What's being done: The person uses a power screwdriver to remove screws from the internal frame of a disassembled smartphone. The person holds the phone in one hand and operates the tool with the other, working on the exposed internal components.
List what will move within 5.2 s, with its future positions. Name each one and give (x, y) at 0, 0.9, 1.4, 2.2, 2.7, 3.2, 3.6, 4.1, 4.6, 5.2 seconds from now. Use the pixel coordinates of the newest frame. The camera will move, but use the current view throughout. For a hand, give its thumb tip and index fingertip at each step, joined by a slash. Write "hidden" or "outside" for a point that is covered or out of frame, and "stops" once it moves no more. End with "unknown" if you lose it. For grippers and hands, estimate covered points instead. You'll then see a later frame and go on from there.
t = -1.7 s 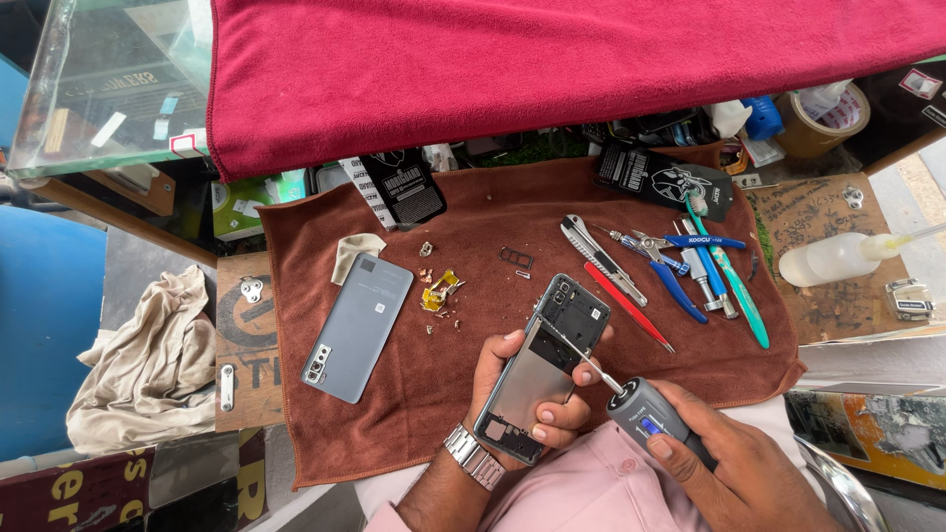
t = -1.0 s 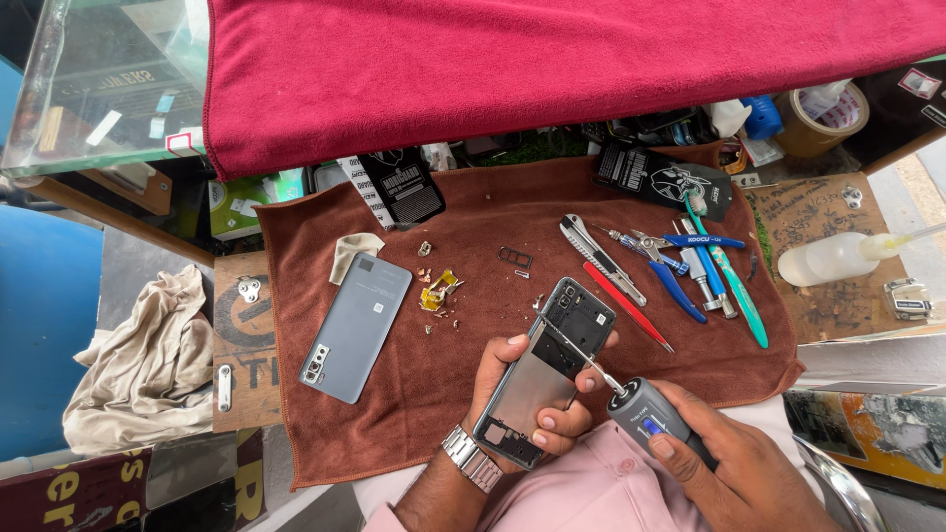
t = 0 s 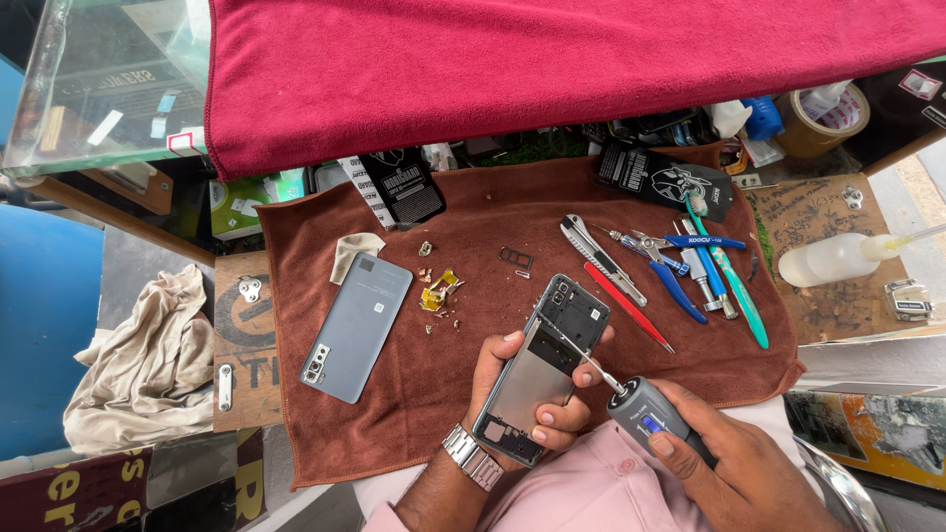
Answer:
opened smartphone with exposed internals: (541, 369) (554, 379) (557, 379) (506, 348) (539, 360) (545, 353) (548, 338) stops
gray power screwdriver: (653, 421) (655, 418) (654, 417) (659, 417) (664, 417) (654, 403) (555, 366) (537, 372) (548, 378) (548, 377)
silver utility knife: (602, 259) (602, 259) (602, 259) (602, 259) (602, 259) (602, 259) (602, 259) (604, 267) (697, 319) (655, 318)
left hand: (513, 334)/(605, 333) (529, 345)/(621, 348) (529, 344)/(622, 350) (480, 315)/(564, 305) (509, 335)/(553, 341) (527, 349)/(511, 308) (578, 358)/(547, 306) (565, 368)/(542, 312) (562, 386)/(551, 332) (564, 385)/(557, 334)
right hand: (659, 435)/(656, 380) (660, 430)/(639, 382) (661, 429)/(645, 383) (664, 431)/(657, 379) (672, 424)/(654, 385) (655, 434)/(651, 364) (599, 356)/(593, 313) (631, 301)/(638, 293) (698, 274)/(690, 263) (642, 330)/(641, 295)

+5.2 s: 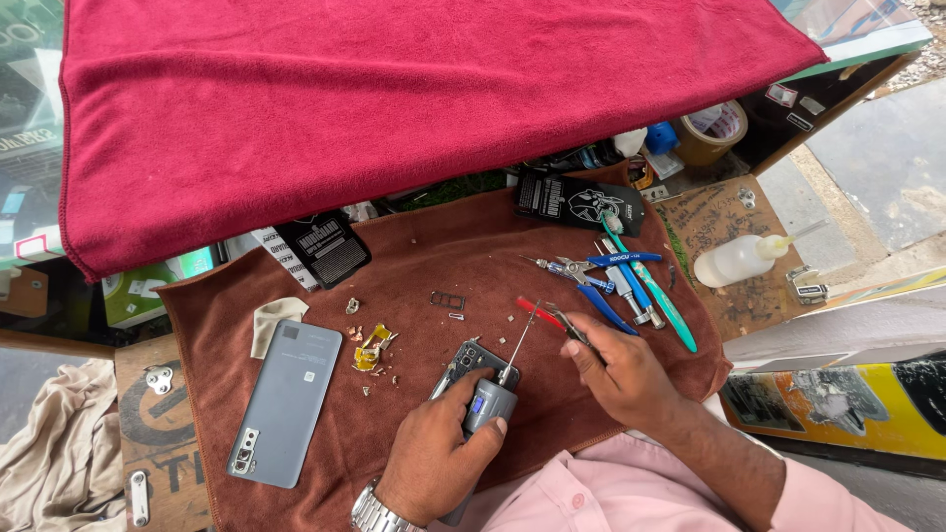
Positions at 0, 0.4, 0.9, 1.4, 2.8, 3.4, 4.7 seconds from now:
gray power screwdriver: (485, 418) (490, 417) (498, 430) stops
silver utility knife: (581, 337) (569, 350) (575, 353) (568, 356) (567, 358) (562, 348) (556, 341)
left hand: (499, 425)/(490, 371) (510, 421)/(493, 370) (523, 428)/(485, 383) (523, 423)/(487, 394) (522, 426)/(485, 406) stops
right hand: (571, 351)/(565, 316) (556, 362)/(548, 324) (566, 364)/(562, 337) (564, 370)/(552, 348) (562, 369)/(554, 343) (557, 360)/(550, 333) (551, 347)/(548, 328)

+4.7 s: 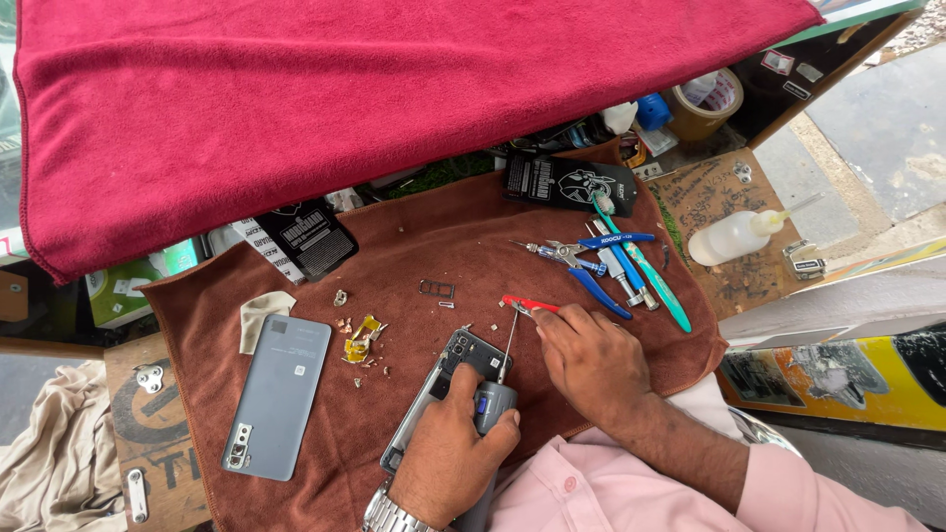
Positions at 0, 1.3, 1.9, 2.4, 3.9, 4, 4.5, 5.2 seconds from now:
gray power screwdriver: (492, 420) (492, 443) (502, 441) (515, 456) (494, 474) (480, 474) (445, 487) (437, 478)
left hand: (513, 416)/(480, 400) (485, 431)/(511, 400) (494, 432)/(510, 398) (515, 450)/(516, 436) (498, 441)/(523, 442) (488, 432)/(517, 442) (472, 431)/(484, 444) (473, 439)/(483, 435)
right hand: (543, 333)/(539, 314) (560, 329)/(547, 328) (557, 336)/(547, 336) (592, 378)/(583, 374) (589, 388)/(579, 380) (577, 383)/(574, 379) (532, 378)/(527, 369) (524, 372)/(513, 364)

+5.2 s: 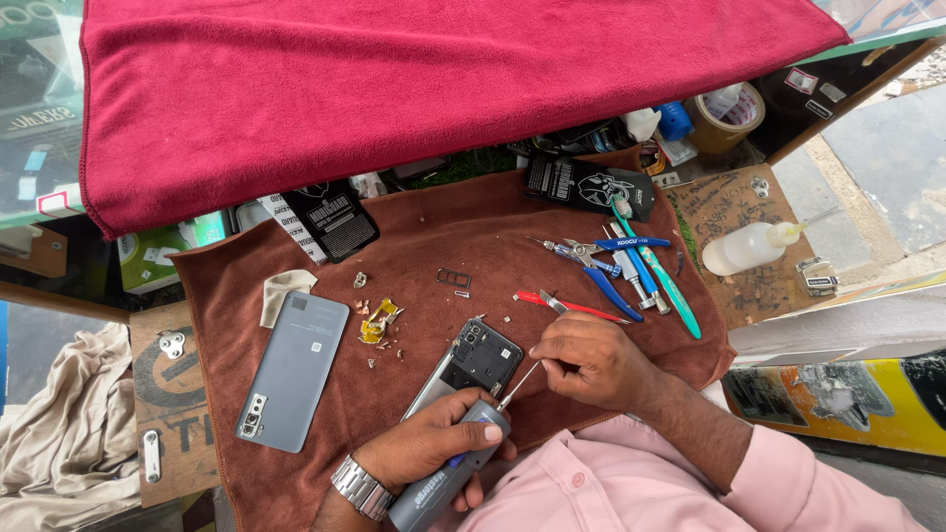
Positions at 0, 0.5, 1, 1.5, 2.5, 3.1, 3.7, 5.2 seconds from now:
gray power screwdriver: (455, 461) (457, 459) (461, 456) (465, 450) (465, 448) (466, 457) (470, 482) (600, 308)
left hand: (494, 426)/(501, 424) (498, 431)/(499, 424) (498, 428)/(505, 418) (499, 415)/(511, 405) (496, 415)/(508, 406) (503, 431)/(511, 418) (501, 471)/(514, 437) (475, 372)/(462, 359)
right hand: (546, 364)/(536, 355) (555, 359)/(542, 357) (564, 343)/(558, 339) (561, 316)/(555, 322) (581, 363)/(628, 346) (570, 350)/(563, 339) (621, 284)/(615, 279) (586, 329)/(586, 290)

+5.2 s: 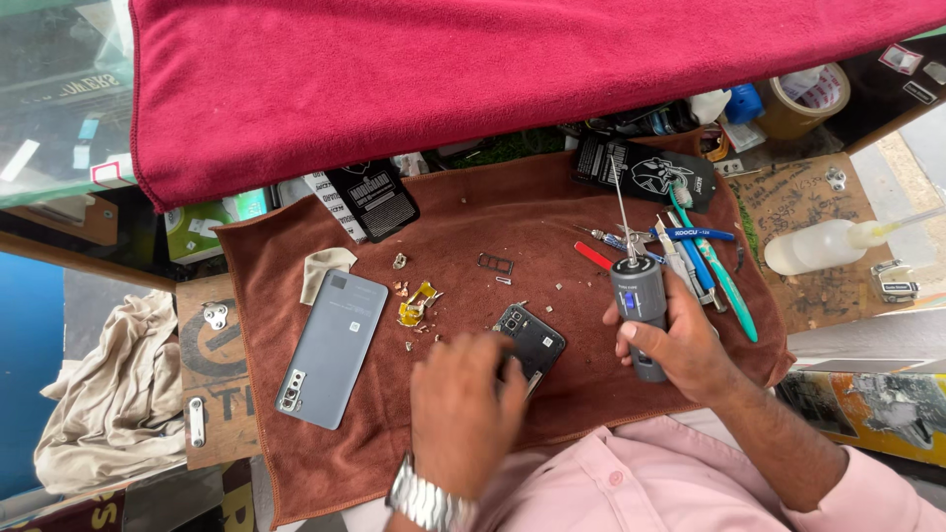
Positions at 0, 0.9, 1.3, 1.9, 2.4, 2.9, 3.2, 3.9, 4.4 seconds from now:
opened smartphone with exposed internals: (517, 359) (517, 359) (502, 370) (475, 369) stops
gray power screwdriver: (641, 307) (639, 310) (653, 311) (606, 361) (599, 378) stops
left hand: (507, 365)/(494, 350) (447, 339)/(416, 322) (524, 413)/(466, 346) (487, 375)/(475, 325) (477, 370)/(484, 302) stops
right hand: (625, 328)/(628, 287) (649, 305)/(625, 276) (683, 290)/(632, 278) (621, 381)/(596, 322) (612, 398)/(593, 340) (607, 398)/(592, 339) stops

